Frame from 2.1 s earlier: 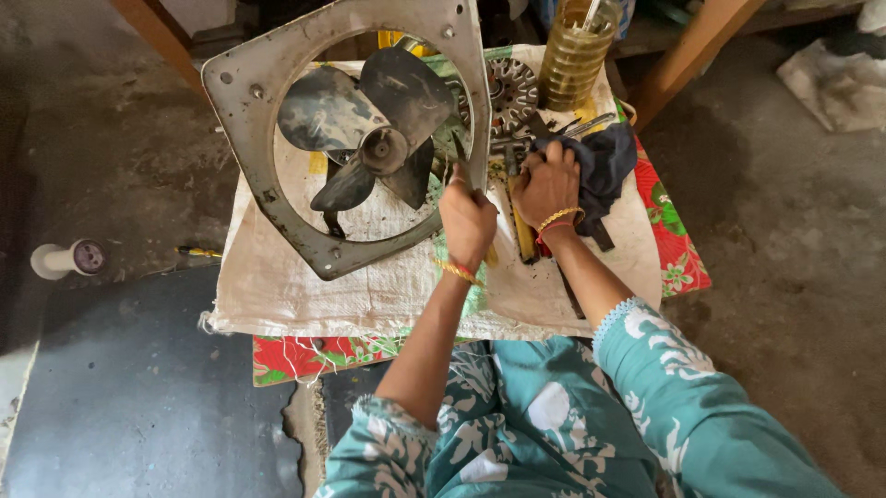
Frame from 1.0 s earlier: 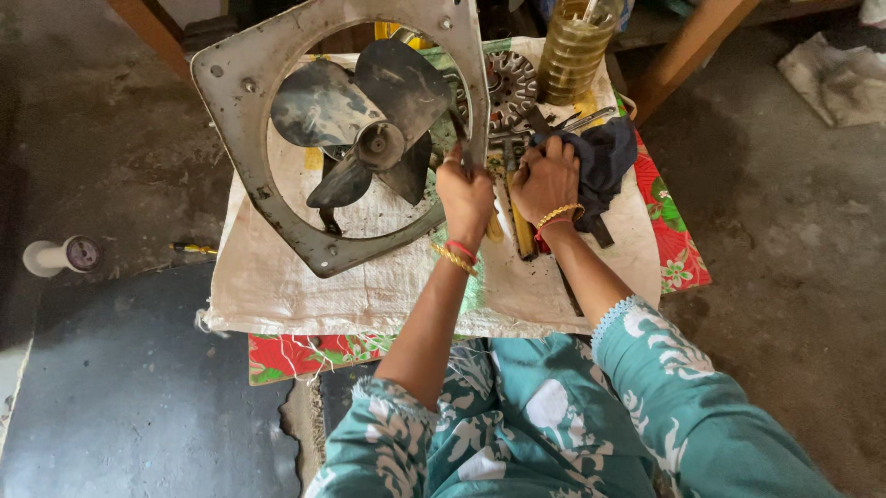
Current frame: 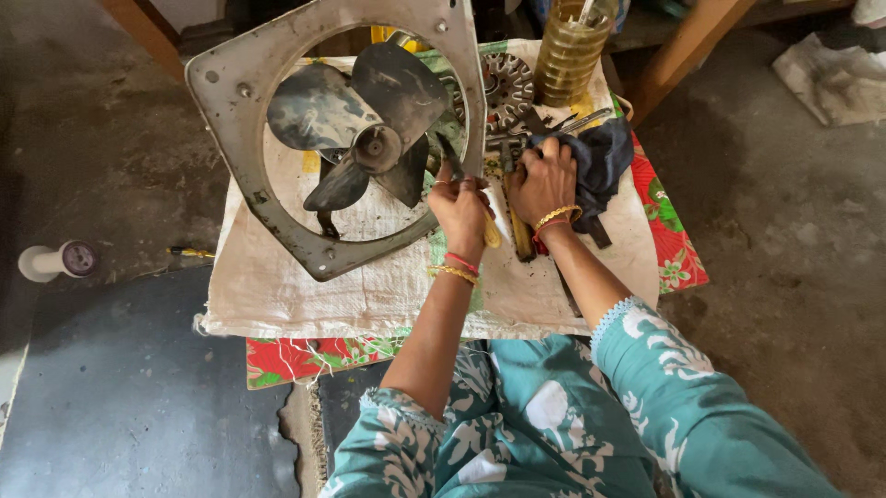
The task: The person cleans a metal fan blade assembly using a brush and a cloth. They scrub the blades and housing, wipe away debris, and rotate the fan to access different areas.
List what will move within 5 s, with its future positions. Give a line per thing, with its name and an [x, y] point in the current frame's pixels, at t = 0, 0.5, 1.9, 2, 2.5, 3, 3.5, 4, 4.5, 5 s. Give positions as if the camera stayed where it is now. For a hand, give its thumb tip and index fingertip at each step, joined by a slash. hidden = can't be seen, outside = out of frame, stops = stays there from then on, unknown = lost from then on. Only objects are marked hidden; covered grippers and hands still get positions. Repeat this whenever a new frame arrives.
yellow-handled knife: [467, 185] [470, 179] [472, 178] [471, 178] [475, 170] [471, 173] [476, 178] [471, 169] [461, 175] [472, 159]
left hand: [470, 177]/[456, 155] [473, 171]/[457, 150] [473, 167]/[465, 148] [471, 168]/[469, 154] [475, 153]/[464, 133] [471, 160]/[457, 138] [481, 168]/[459, 144] [473, 165]/[457, 133] [468, 180]/[460, 159] [476, 156]/[466, 130]

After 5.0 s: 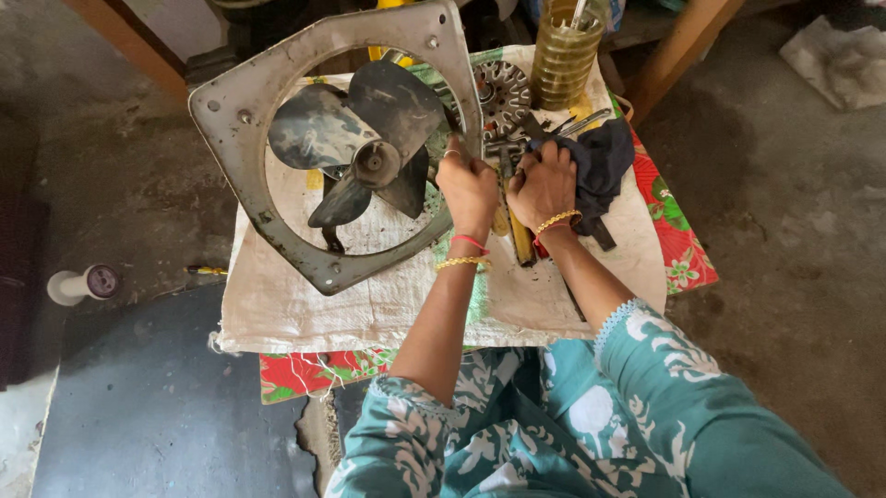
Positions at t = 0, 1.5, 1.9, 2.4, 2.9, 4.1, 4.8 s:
yellow-handled knife: [471, 166] [448, 223] [480, 234] [492, 193] [515, 206] [508, 160] [488, 193]
left hand: [474, 163]/[463, 138] [462, 240]/[433, 204] [493, 254]/[476, 219] [461, 258]/[454, 239] [456, 258]/[452, 246] stops
right hand: [518, 177]/[526, 171] [514, 167]/[525, 156] [476, 221]/[483, 222] [490, 192]/[492, 189] [478, 189]/[488, 198] [468, 169]/[476, 179] [455, 195]/[461, 201]

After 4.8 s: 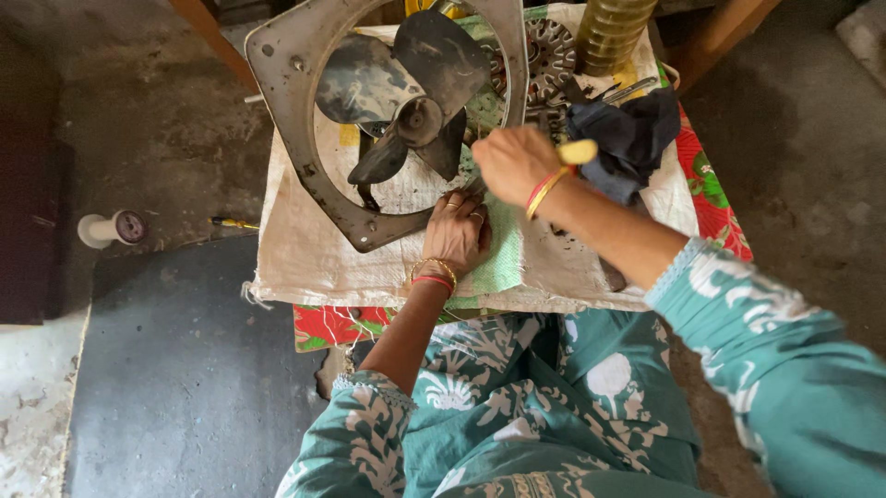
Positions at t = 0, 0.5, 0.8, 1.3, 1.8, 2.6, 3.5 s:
yellow-handled knife: [529, 159] [547, 159] [537, 184] [541, 144] [555, 163] [571, 137] [583, 115]
right hand: [494, 158]/[499, 166] [509, 153]/[516, 163] [498, 173]/[504, 183] [504, 141]/[512, 155] [514, 159]/[518, 167] [526, 127]/[531, 140] [550, 103]/[538, 104]

